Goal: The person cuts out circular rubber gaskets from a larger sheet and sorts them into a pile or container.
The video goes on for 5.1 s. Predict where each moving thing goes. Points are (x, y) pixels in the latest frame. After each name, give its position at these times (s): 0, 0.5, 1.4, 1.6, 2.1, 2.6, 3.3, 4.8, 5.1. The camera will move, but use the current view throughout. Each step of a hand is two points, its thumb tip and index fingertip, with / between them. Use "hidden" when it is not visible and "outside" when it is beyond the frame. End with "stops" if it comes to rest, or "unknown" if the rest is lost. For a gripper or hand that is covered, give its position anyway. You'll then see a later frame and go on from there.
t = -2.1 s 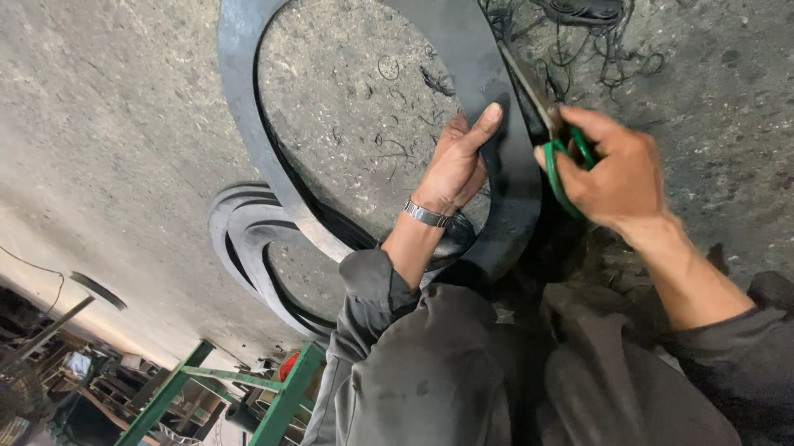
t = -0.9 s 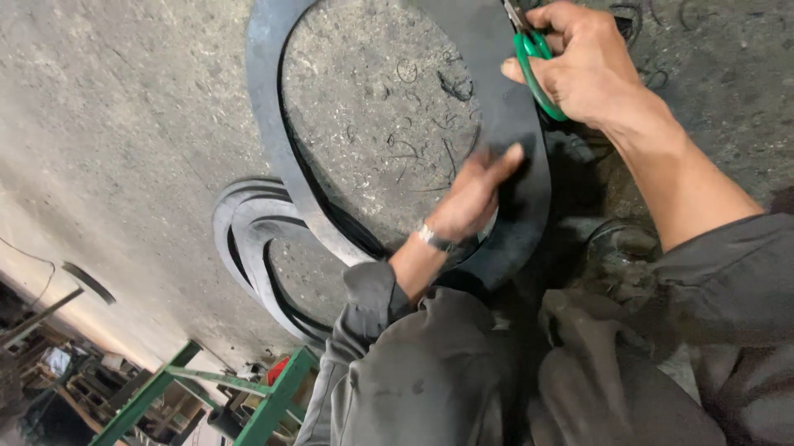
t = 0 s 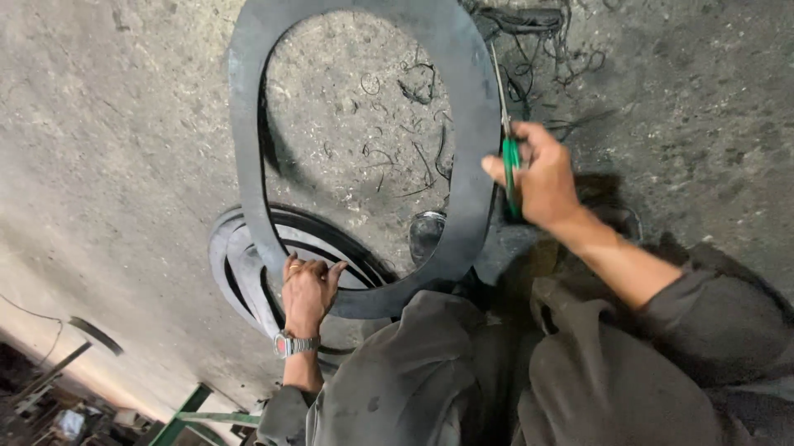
green-handled scissors: (509, 139) (526, 172) (510, 170) (511, 165) (509, 139) (508, 138) (506, 145) (491, 60) (475, 73)
large dark rubber ring gasket: (475, 130) (477, 123) (474, 126) (475, 126) (470, 118) (460, 134) (459, 120) (451, 84) (466, 125)
left hand: (348, 259)/(332, 271) (464, 109)/(477, 113) (457, 104)/(468, 98) (459, 106)/(470, 100) (463, 126)/(470, 120) (458, 154)/(464, 146) (424, 80)/(435, 70) (442, 102)/(454, 95) (387, 186)/(359, 174)
right hand: (487, 163)/(505, 132) (504, 196)/(534, 157) (500, 199)/(520, 155) (500, 191)/(519, 149) (499, 161)/(518, 121) (508, 164)/(518, 121) (503, 175)/(515, 127) (473, 95)/(490, 48) (462, 103)/(479, 56)

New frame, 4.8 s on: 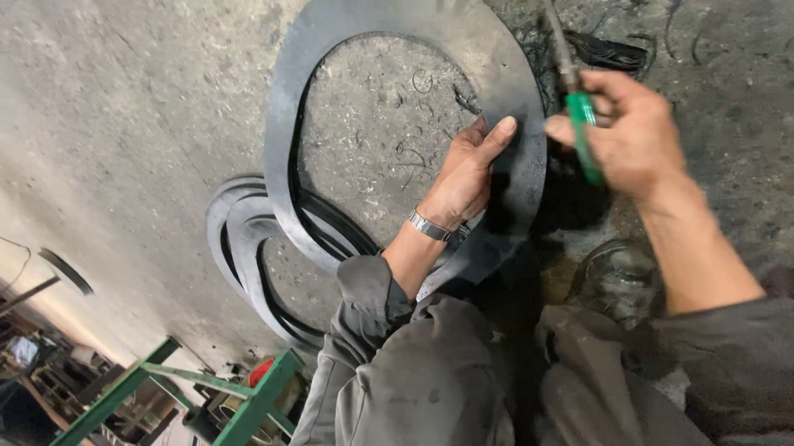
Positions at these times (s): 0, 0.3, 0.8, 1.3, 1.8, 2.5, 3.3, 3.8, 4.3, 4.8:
green-handled scissors: (573, 94) (550, 101) (597, 130) (535, 225) (568, 237) (559, 228) (560, 196) (564, 149) (573, 157) (563, 133)
large dark rubber ring gasket: (519, 105) (526, 152) (554, 166) (513, 195) (510, 183) (514, 181) (518, 179) (521, 180) (508, 149) (507, 125)
left hand: (508, 124)/(516, 116) (425, 193)/(394, 173) (351, 272)/(349, 272) (375, 229)/(369, 215) (502, 145)/(513, 145) (502, 143)/(513, 138) (508, 147)/(515, 137) (510, 154)/(517, 142) (469, 119)/(478, 109) (474, 86)/(484, 71)
right hand: (547, 127)/(573, 79) (529, 129)/(556, 84) (570, 150)/(597, 116) (508, 249)/(526, 224) (553, 261)/(579, 225) (547, 251)/(569, 222) (549, 216)/(575, 187) (556, 173)/(568, 142) (564, 180)/(572, 143) (558, 168)/(569, 126)

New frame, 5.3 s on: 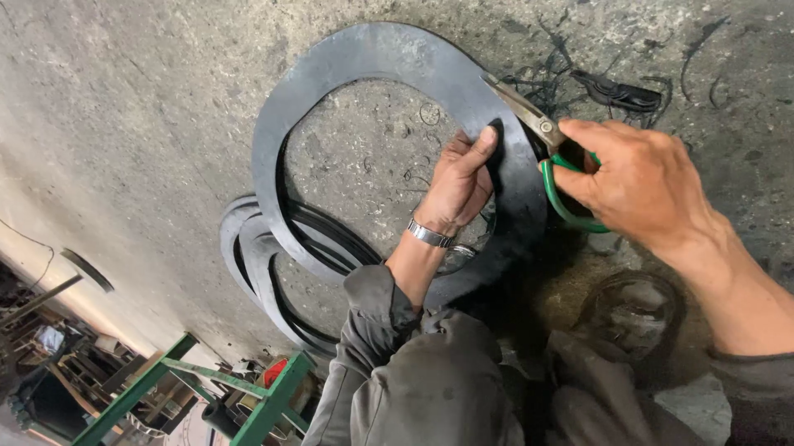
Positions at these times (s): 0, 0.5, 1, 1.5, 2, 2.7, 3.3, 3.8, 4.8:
green-handled scissors: (552, 136) (528, 100) (519, 79) (594, 178) (606, 191) (624, 233) (506, 273) (425, 311) (431, 301)
large dark rubber ring gasket: (519, 164) (517, 168) (517, 141) (526, 133) (542, 178) (542, 214) (474, 283) (401, 305) (407, 294)
left hand: (488, 132)/(498, 115) (491, 138)/(505, 123) (520, 170)/(533, 152) (509, 197)/(523, 182) (509, 245)/(511, 223) (519, 250)/(505, 221) (342, 286)/(337, 286) (374, 300)/(384, 289) (404, 304)/(411, 285)
right hand: (555, 168)/(566, 126) (538, 126)/(544, 81) (497, 95)/(520, 44) (570, 181)/(584, 155) (583, 200)/(595, 182) (604, 226)/(614, 208) (504, 279)/(498, 257) (443, 327)/(418, 298) (444, 321)/(427, 291)

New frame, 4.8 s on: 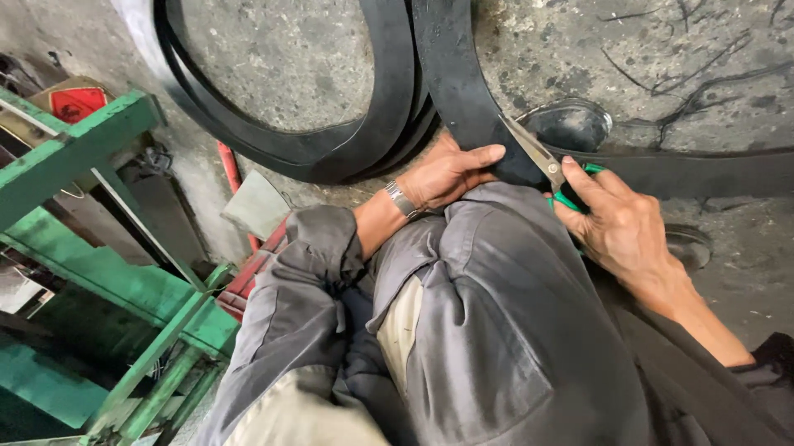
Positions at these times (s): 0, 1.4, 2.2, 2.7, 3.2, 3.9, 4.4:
green-handled scissors: (555, 173) (649, 172) outside outside outside outside outside
large dark rubber ring gasket: (502, 139) (541, 158) (563, 165) (729, 172) (718, 214) (711, 240) (662, 208)
left hand: (498, 151)/(508, 128) (473, 123)/(484, 110) (521, 113)/(532, 59) unknown
right hand: (552, 204)/(565, 158) (627, 197)/(673, 159) (734, 208)/outside outside outside outside (778, 247)/outside

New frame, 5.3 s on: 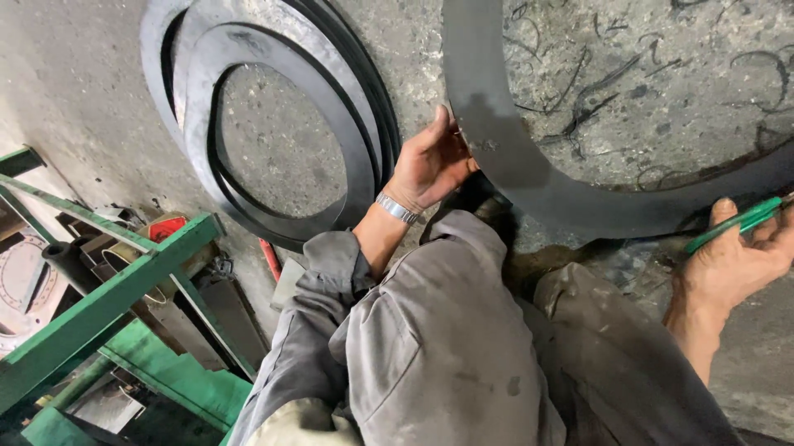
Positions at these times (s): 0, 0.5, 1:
large dark rubber ring gasket: (583, 211) (592, 209) (599, 198)
left hand: (435, 109)/(480, 109) (463, 133)/(484, 118) (491, 144)/(498, 111)
right hand: (715, 200)/(777, 184) (718, 211)/(790, 196) (733, 232)/(782, 216)

